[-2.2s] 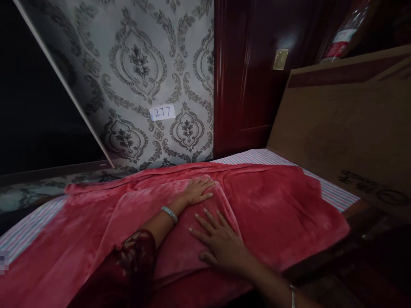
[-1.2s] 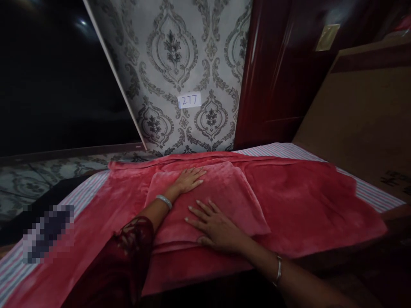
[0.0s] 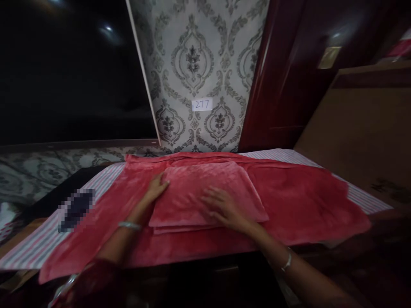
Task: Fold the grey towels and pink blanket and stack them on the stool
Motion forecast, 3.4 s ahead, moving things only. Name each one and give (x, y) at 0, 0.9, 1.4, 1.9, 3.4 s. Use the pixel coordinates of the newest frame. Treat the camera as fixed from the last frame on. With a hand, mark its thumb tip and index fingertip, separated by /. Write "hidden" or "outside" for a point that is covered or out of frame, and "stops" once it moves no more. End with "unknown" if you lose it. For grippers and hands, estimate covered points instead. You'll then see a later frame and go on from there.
small folded pink blanket: (205, 194) (205, 194) (205, 194) (209, 200) (207, 210)
left hand: (172, 180)/(167, 173) (173, 186)/(159, 171) (157, 210)/(149, 193) (156, 232)/(158, 212) (171, 172)/(168, 173)
right hand: (209, 213)/(201, 199) (245, 182)/(250, 167) (257, 205)/(256, 184) (261, 218)/(251, 200) (233, 171)/(235, 169)

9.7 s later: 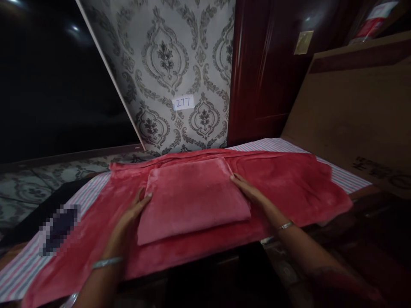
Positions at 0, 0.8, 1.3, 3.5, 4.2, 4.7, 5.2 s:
small folded pink blanket: (191, 198) (191, 197) (190, 198) (190, 198) (204, 204) (203, 208) (204, 208)
right hand: (231, 179)/(230, 174) (234, 187)/(234, 179) (233, 197)/(236, 180) (225, 178)/(225, 166) (228, 153)/(226, 142) (226, 161)/(225, 157) (221, 164)/(221, 163)

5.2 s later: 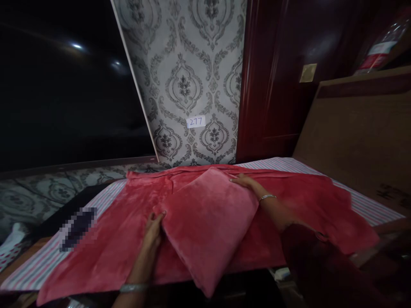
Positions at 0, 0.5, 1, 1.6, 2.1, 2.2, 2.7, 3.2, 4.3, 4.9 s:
small folded pink blanket: (209, 222) (204, 212) (204, 220) (206, 217) (215, 223) (214, 219) (214, 223) (212, 226) (285, 216) hidden
left hand: (166, 211)/(161, 207) (164, 226)/(155, 222) (164, 208)/(168, 208) (186, 190)/(186, 194) (188, 200)/(189, 203) (188, 198)/(190, 201) (189, 198)/(184, 188) (187, 195)/(185, 188) (261, 162)/(258, 137) outside
right hand: (229, 180)/(229, 178) (224, 159)/(224, 156) (248, 197)/(247, 194) (233, 202)/(232, 198) (243, 201)/(241, 200) (244, 201)/(241, 203) (244, 204)/(241, 197) (246, 202)/(241, 195) outside unknown

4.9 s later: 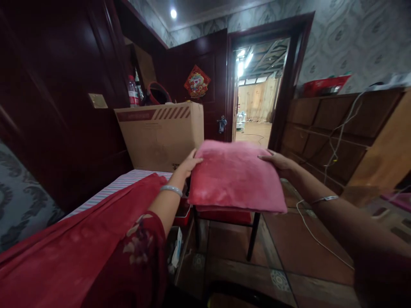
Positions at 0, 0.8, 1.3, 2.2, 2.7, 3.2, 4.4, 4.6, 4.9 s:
large coral-pink fleece blanket: (64, 261) (64, 261) (64, 261) (64, 261) (64, 261) (64, 261) (64, 261) (64, 261) (7, 270)
left hand: (203, 155)/(195, 145) (204, 156)/(199, 148) (229, 168)/(221, 151) (208, 201)/(211, 180) outside outside outside outside (36, 254)/(37, 242)
right hand: (258, 153)/(255, 146) (258, 155)/(261, 146) (232, 165)/(230, 150) (235, 167)/(235, 154) unknown

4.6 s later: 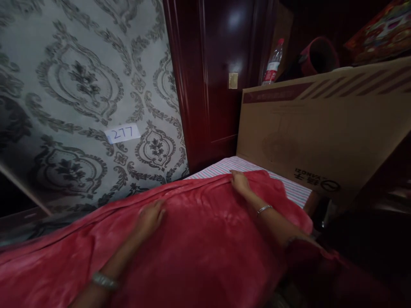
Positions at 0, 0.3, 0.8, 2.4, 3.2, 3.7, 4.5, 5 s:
large coral-pink fleece blanket: (167, 252) (188, 233) (173, 257) (196, 208) (200, 223) stops
left hand: (162, 210)/(167, 202) (179, 188)/(180, 180) (168, 239)/(172, 237) unknown
right hand: (233, 179)/(229, 172) (232, 176)/(228, 173) (267, 236)/(259, 231) (233, 148)/(234, 139) (266, 188)/(265, 190) (272, 185)/(272, 186) unknown

